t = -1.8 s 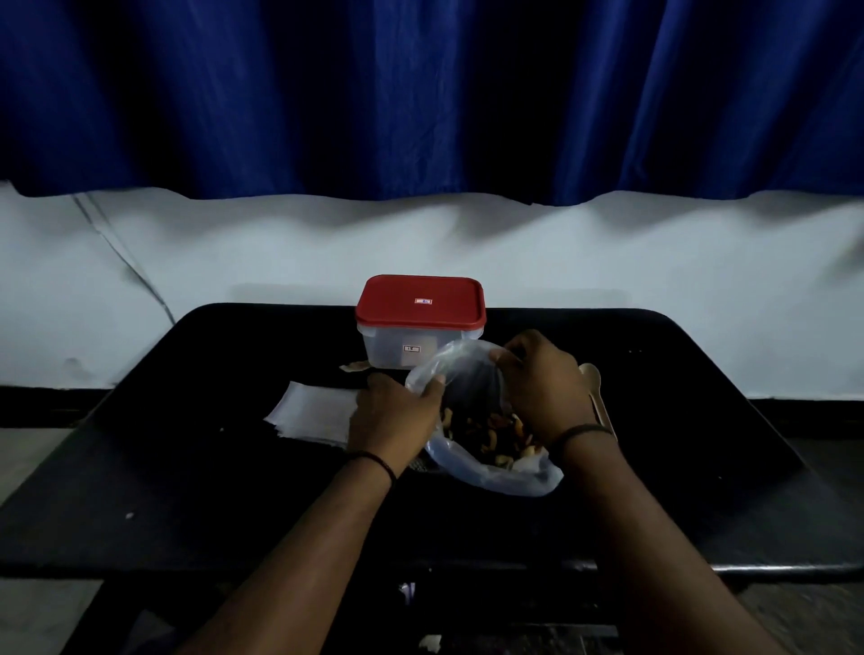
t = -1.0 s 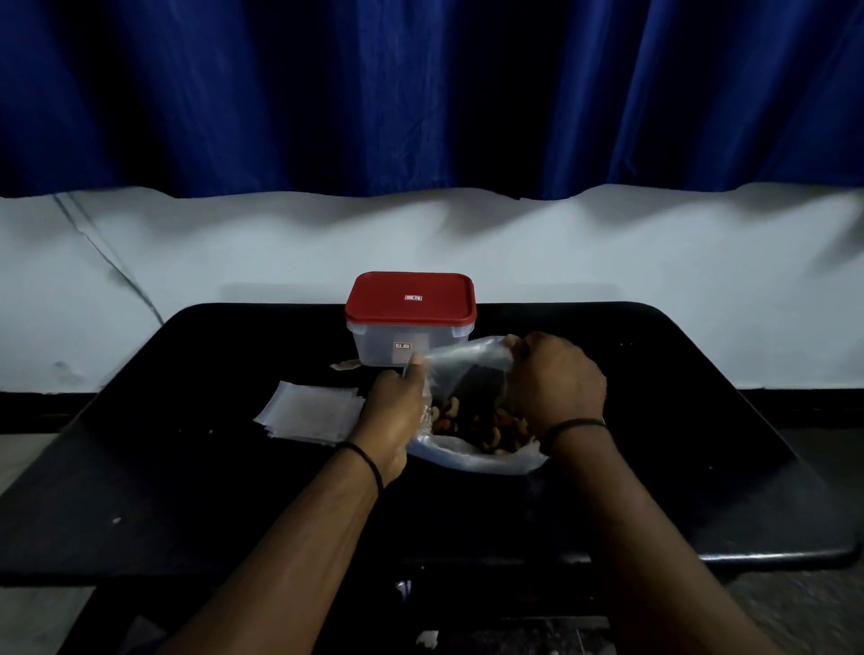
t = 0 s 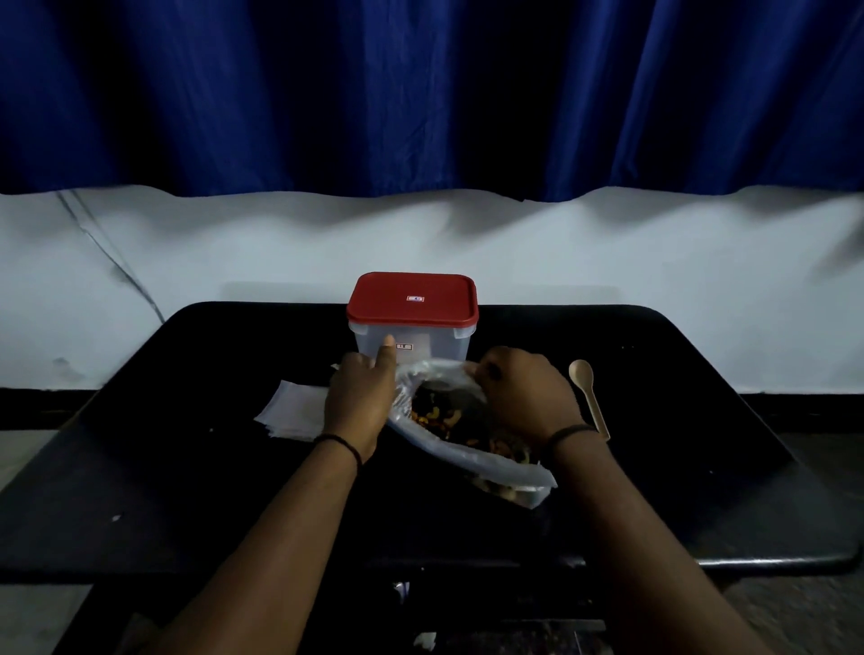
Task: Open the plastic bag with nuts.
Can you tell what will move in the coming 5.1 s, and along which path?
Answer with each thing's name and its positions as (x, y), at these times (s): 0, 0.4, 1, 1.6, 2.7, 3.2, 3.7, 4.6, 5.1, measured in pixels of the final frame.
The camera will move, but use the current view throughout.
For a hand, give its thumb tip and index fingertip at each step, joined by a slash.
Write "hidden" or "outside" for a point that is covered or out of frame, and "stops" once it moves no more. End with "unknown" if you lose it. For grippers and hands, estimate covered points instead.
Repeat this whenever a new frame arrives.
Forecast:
large plastic bag of mixed nuts: (466, 432) (473, 420) (464, 437) (462, 461) (472, 433) (472, 428) (476, 423) (493, 427) (516, 407)
left hand: (387, 328)/(389, 375) (432, 390)/(442, 404) (405, 378)/(422, 388) (450, 352)/(459, 369) (414, 403)/(415, 408) (384, 391)/(396, 388) (416, 383)/(412, 391) (458, 388)/(450, 415) (487, 375)/(480, 382)
right hand: (468, 364)/(487, 384) (490, 354)/(499, 378) (518, 391)/(516, 400) (490, 366)/(498, 381) (482, 378)/(503, 403) (540, 384)/(555, 376) (543, 389)/(558, 391) (522, 383)/(524, 395) (540, 378)/(554, 386)

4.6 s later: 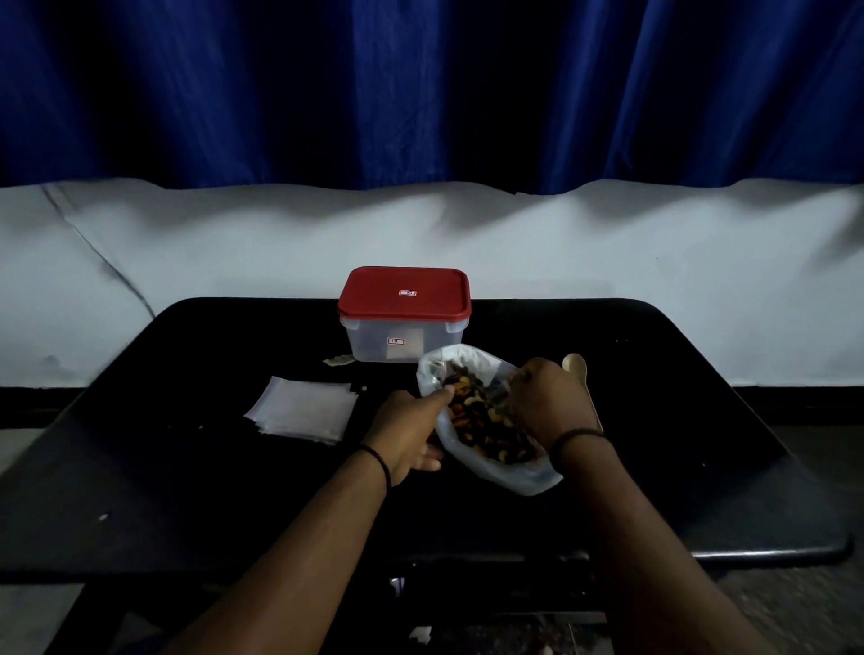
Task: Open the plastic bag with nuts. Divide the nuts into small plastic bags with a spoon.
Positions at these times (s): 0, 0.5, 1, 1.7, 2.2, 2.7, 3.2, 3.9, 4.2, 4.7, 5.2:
large plastic bag of mixed nuts: (486, 421) (514, 400) (509, 400) (497, 401) stops
small clear plastic bag: hidden hidden hidden (299, 407) (302, 402) (410, 383) (409, 386) (423, 378) (426, 381) (414, 408) (396, 392)
left hand: (450, 383)/(443, 410) (480, 370)/(472, 377) (463, 366)/(446, 371) (279, 382)/(233, 397) (259, 383)/(262, 387) (407, 396)/(412, 400) (395, 389)/(384, 382) (408, 393)/(398, 409) (414, 399)/(403, 407) (410, 437)/(417, 369) (400, 412)/(397, 365)
right hand: (515, 377)/(518, 390) (533, 372)/(548, 380) (534, 368)/(553, 367) (344, 400)/(360, 420) (340, 402)/(359, 410) (420, 373)/(409, 395) (421, 381)/(420, 388) (434, 383)/(442, 399) (450, 383)/(448, 389) (430, 402)/(434, 414) (390, 390)/(407, 418)

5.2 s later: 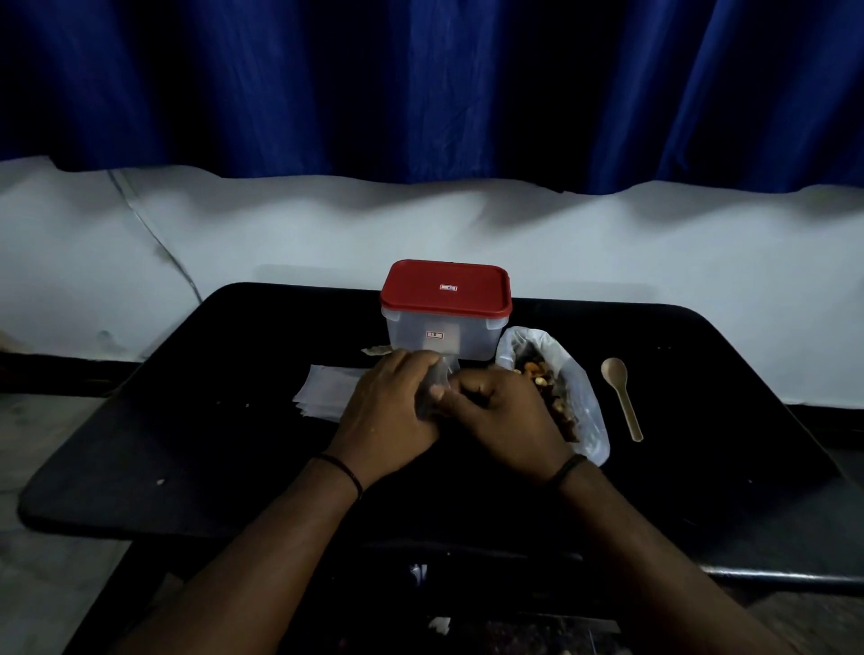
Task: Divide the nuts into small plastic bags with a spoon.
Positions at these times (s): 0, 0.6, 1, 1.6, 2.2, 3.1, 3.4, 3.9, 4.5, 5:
small beige spoon: (622, 394) (622, 394) (622, 394) (622, 390) (572, 335) (564, 374) (569, 371) (494, 366) (495, 340) (563, 369)
left hand: (440, 404)/(438, 358) (462, 403)/(457, 380) (473, 401)/(453, 373) (479, 398)/(464, 376) (461, 389)/(451, 370) (464, 400)/(449, 377) (468, 399)/(454, 372) (467, 399)/(453, 370) (458, 389)/(445, 361) (463, 408)/(450, 373)
right hand: (434, 382)/(448, 411) (456, 365)/(423, 392) (469, 344)/(439, 387) (603, 406)/(641, 415) (601, 324)/(604, 332) (585, 362)/(582, 365) (600, 355)/(594, 370) (538, 340)/(530, 350) (541, 313)/(533, 326) (587, 355)/(584, 346)

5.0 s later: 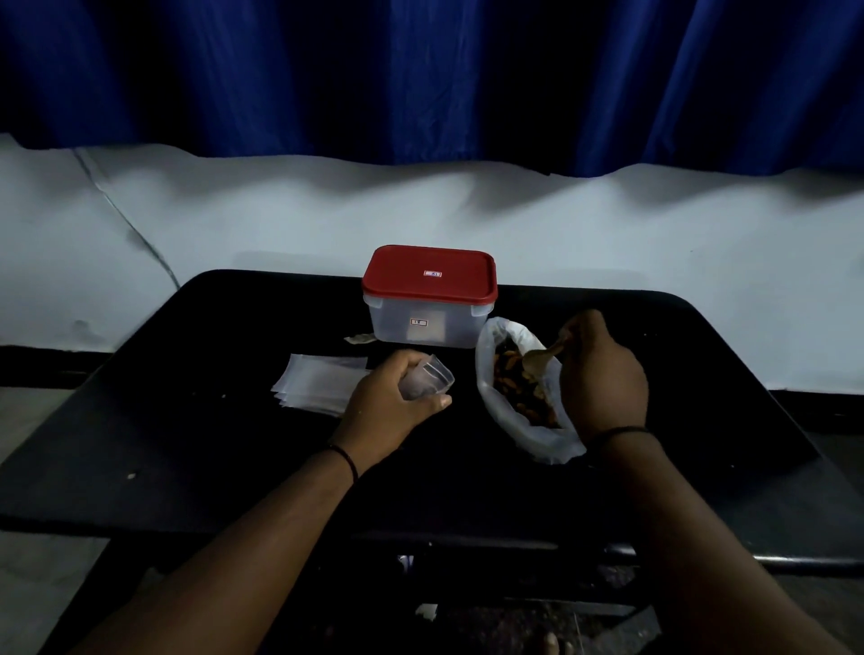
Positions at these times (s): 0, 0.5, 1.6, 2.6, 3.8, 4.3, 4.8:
small beige spoon: (548, 355) (546, 358) (553, 359) (506, 334) (553, 351) (544, 367) (552, 367)
right hand: (573, 341)/(570, 332) (577, 345)/(567, 344) (590, 342)/(582, 338) (557, 314)/(548, 319) (584, 334)/(581, 328) (578, 346)/(570, 348) (586, 339)/(581, 351)

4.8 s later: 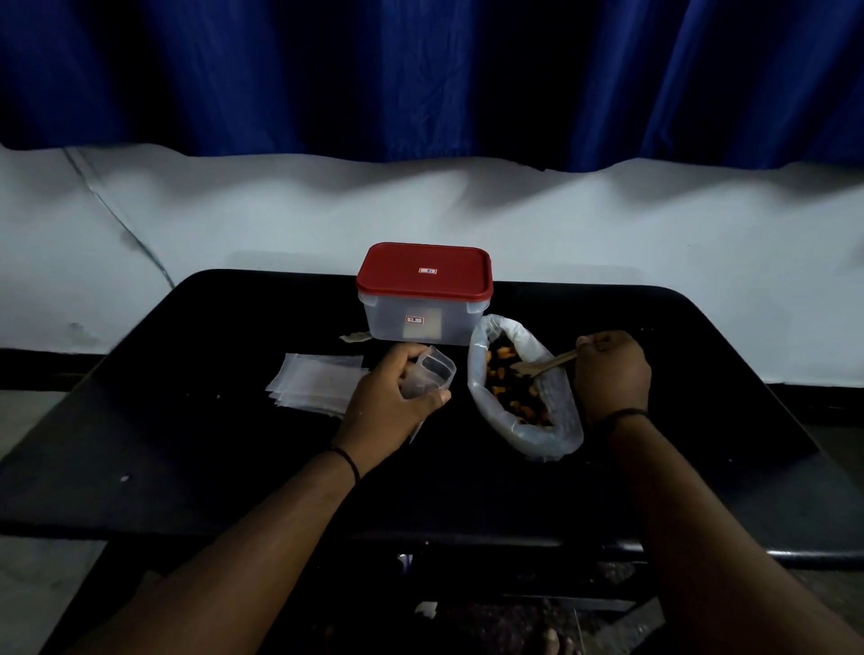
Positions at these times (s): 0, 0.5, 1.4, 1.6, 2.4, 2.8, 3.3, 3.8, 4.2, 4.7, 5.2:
small beige spoon: (548, 363) (539, 341) (519, 336) (549, 349) (536, 370) (531, 369) (528, 341) (453, 345) (540, 350) (524, 370) (535, 365)
right hand: (582, 335)/(577, 346) (586, 308)/(578, 315) (562, 300)/(557, 306) (589, 320)/(583, 321) (573, 341)/(568, 353) (567, 344)/(563, 362) (569, 311)/(562, 323) (467, 330)/(460, 328) (579, 322)/(572, 325) (540, 349)/(545, 355) (562, 342)/(560, 345)

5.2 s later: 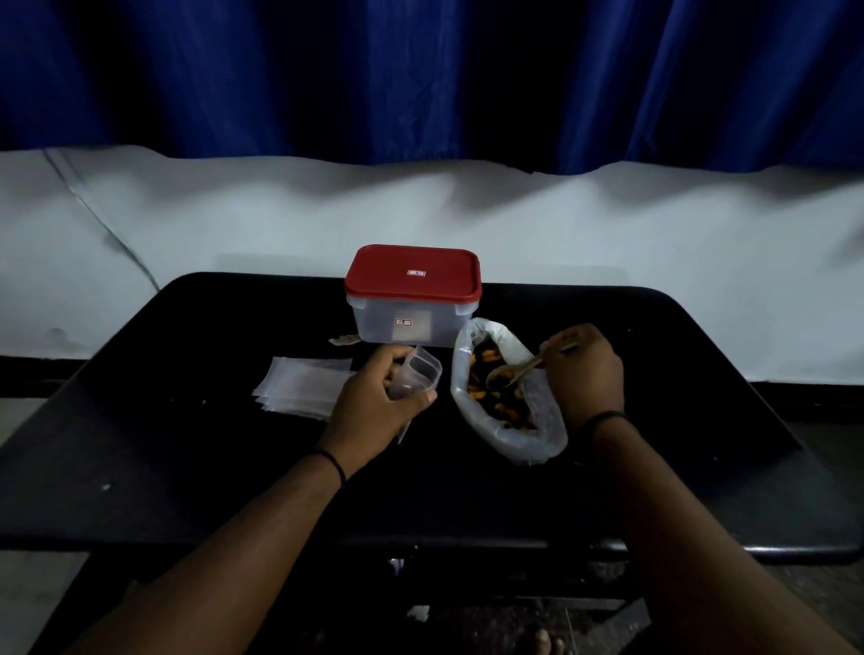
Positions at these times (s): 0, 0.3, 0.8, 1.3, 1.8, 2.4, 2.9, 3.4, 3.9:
small beige spoon: (524, 366) (527, 363) (459, 345) (480, 323) (523, 359) (508, 359) (506, 373) (529, 365) (477, 341)
right hand: (550, 343)/(548, 346) (555, 339)/(553, 342) (474, 326)/(476, 327) (504, 303)/(507, 305) (551, 336)/(544, 336) (528, 342)/(523, 341) (530, 358)/(523, 360) (552, 347)/(545, 349) (499, 322)/(497, 322)

